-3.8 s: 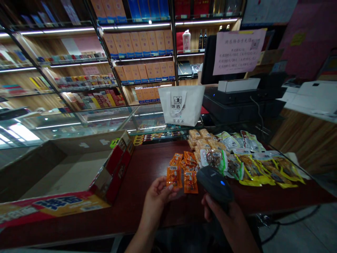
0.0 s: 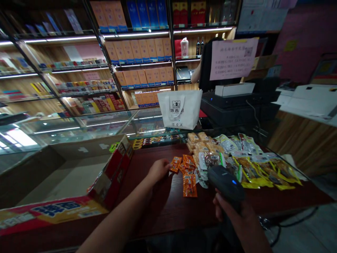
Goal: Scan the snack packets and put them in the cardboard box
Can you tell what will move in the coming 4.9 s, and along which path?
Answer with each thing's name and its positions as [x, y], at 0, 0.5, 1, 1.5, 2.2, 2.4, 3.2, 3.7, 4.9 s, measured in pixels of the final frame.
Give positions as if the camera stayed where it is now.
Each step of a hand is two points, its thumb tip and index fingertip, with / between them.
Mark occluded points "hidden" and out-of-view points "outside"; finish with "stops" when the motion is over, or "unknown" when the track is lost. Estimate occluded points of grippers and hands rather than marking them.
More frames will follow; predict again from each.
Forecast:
black handheld barcode scanner: [226, 187] [198, 171] [164, 157] [165, 161] [172, 162] [171, 161] [169, 161] [182, 151] [179, 152]
small orange snack packet: [176, 164] [167, 161] [150, 152] [153, 153] [135, 151] [74, 163] hidden hidden hidden
small orange snack packet: [190, 186] [190, 186] [190, 186] [190, 186] [190, 186] [190, 186] [190, 186] [190, 186] [155, 156]
left hand: [171, 166]/[169, 167] [167, 164]/[163, 165] [151, 157]/[149, 160] [153, 158]/[152, 162] [134, 159]/[135, 162] [77, 175]/[75, 179] [99, 192]/[97, 192] [144, 169]/[147, 169] [159, 161]/[157, 161]
right hand: [216, 193]/[212, 197] [189, 177]/[191, 187] [158, 162]/[162, 166] [159, 164]/[163, 172] [164, 168]/[170, 173] [163, 168]/[169, 173] [162, 166]/[167, 173] [175, 154]/[176, 160] [172, 155]/[175, 161]

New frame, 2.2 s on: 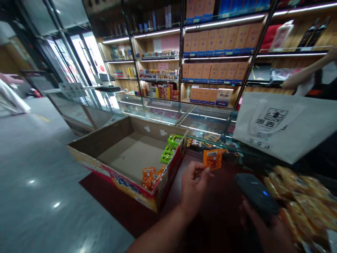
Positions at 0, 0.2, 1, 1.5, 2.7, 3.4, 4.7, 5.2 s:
black handheld barcode scanner: [257, 198] [254, 196] [255, 197] [320, 211] [291, 199] [263, 200] [270, 206] [267, 206]
small orange snack packet: [213, 159] [161, 149] hidden hidden hidden hidden hidden hidden
small orange snack packet: outside outside outside outside [235, 177] [234, 172] [226, 168] [161, 153]
left hand: [210, 169]/[207, 172] [159, 164]/[154, 164] [157, 178]/[157, 178] [227, 195]/[224, 193] [232, 184]/[223, 178] [230, 179]/[220, 178] [210, 172]/[201, 173] [154, 161]/[145, 154]
right hand: [244, 202]/[242, 209] [242, 201]/[240, 208] [244, 199]/[243, 209] [305, 210]/[288, 213] [278, 199]/[270, 204] [254, 203]/[251, 215] [258, 207]/[254, 220] [257, 210]/[251, 220]

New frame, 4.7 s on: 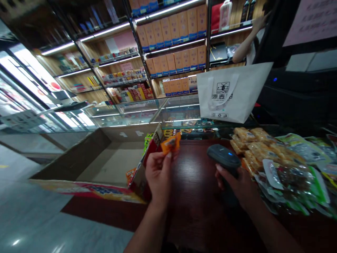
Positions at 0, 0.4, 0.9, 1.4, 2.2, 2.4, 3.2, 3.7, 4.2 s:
black handheld barcode scanner: [225, 162] [223, 163] [228, 160] [262, 150] [264, 151] [262, 151] [234, 154] [226, 155] [223, 156]
small orange snack packet: [171, 145] [125, 153] hidden hidden hidden hidden hidden hidden hidden
small orange snack packet: hidden hidden hidden [242, 170] hidden hidden [192, 149] [209, 160] [208, 170]
left hand: [169, 154]/[164, 157] [124, 163]/[114, 160] [134, 181]/[135, 178] [149, 137]/[146, 132] [231, 158]/[233, 157] [231, 156]/[233, 161] [194, 155]/[188, 155] [215, 172]/[209, 166] [204, 164]/[201, 165]
right hand: [216, 166]/[217, 177] [215, 168]/[216, 178] [219, 163]/[219, 173] [251, 151]/[244, 160] [254, 155]/[244, 159] [251, 156]/[243, 160] [226, 160]/[222, 163] [217, 164]/[221, 159] [214, 168]/[219, 163]

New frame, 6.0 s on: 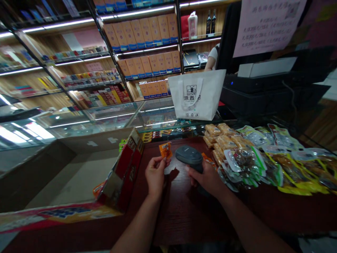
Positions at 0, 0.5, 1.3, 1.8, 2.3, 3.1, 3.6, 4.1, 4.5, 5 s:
black handheld barcode scanner: [190, 160] [195, 158] [197, 155] [258, 105] [243, 105] [190, 138] [194, 141] [196, 141] [186, 151] [188, 150]
small orange snack packet: [166, 152] [82, 150] hidden hidden hidden hidden hidden hidden hidden hidden
small orange snack packet: hidden hidden hidden [205, 161] [198, 155] [168, 147] [181, 151] [172, 146] [164, 146] [165, 145]
left hand: [168, 157]/[164, 159] [86, 160]/[74, 162] [117, 159]/[115, 155] [201, 168]/[195, 164] [193, 150]/[190, 154] [164, 152]/[162, 154] [179, 156]/[176, 150] [172, 151]/[169, 155] [166, 152]/[164, 155] [166, 152]/[164, 154]
right hand: [187, 167]/[191, 172] [188, 167]/[192, 171] [191, 164]/[193, 167] [238, 112]/[235, 115] [225, 114]/[223, 118] [183, 144]/[185, 146] [186, 149]/[190, 147] [188, 148]/[191, 148] [180, 157]/[183, 159] [181, 156]/[184, 161]

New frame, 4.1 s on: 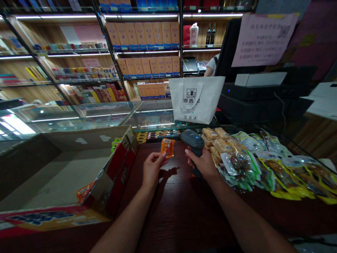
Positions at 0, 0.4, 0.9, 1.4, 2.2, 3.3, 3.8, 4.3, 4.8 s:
black handheld barcode scanner: [193, 143] [183, 153] [185, 152] [188, 150] [190, 150] hidden hidden hidden [195, 149]
small orange snack packet: [168, 148] [160, 147] [161, 146] [140, 146] [91, 186] hidden hidden hidden hidden
small orange snack packet: [212, 175] [212, 175] [212, 175] [212, 175] [212, 175] [212, 175] [209, 166] [199, 167] [167, 151]
left hand: [168, 153]/[164, 157] [161, 153]/[159, 156] [161, 154]/[159, 156] [139, 155]/[136, 161] [85, 204]/[87, 202] [197, 176]/[195, 167] [201, 166]/[195, 158] [198, 169]/[189, 164] [170, 157]/[164, 156]
right hand: [185, 149]/[188, 150] [176, 159]/[179, 161] [178, 158]/[180, 163] [179, 157]/[182, 160] [182, 156]/[184, 158] unknown

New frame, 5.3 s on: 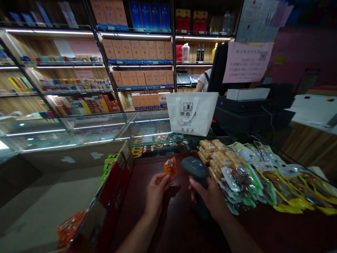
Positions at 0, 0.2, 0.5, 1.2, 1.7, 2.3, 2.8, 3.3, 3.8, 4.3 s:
black handheld barcode scanner: [196, 172] [194, 175] [194, 174] [196, 175] [200, 176] [201, 175] [224, 171] outside outside [320, 190]
small orange snack packet: [171, 168] [171, 168] [173, 168] [172, 168] [141, 176] [73, 225] hidden hidden hidden hidden
left hand: [171, 174]/[166, 176] [171, 174]/[167, 176] [173, 175]/[169, 177] [172, 175]/[168, 176] [135, 184]/[132, 185] [72, 242]/[70, 229] unknown
right hand: [190, 178]/[190, 181] [188, 181]/[189, 185] [188, 180]/[190, 188] [189, 180]/[191, 192] [191, 185]/[193, 189] [192, 184]/[194, 190] [218, 177]/[213, 180] outside/[320, 183] outside [296, 192]/[289, 192]

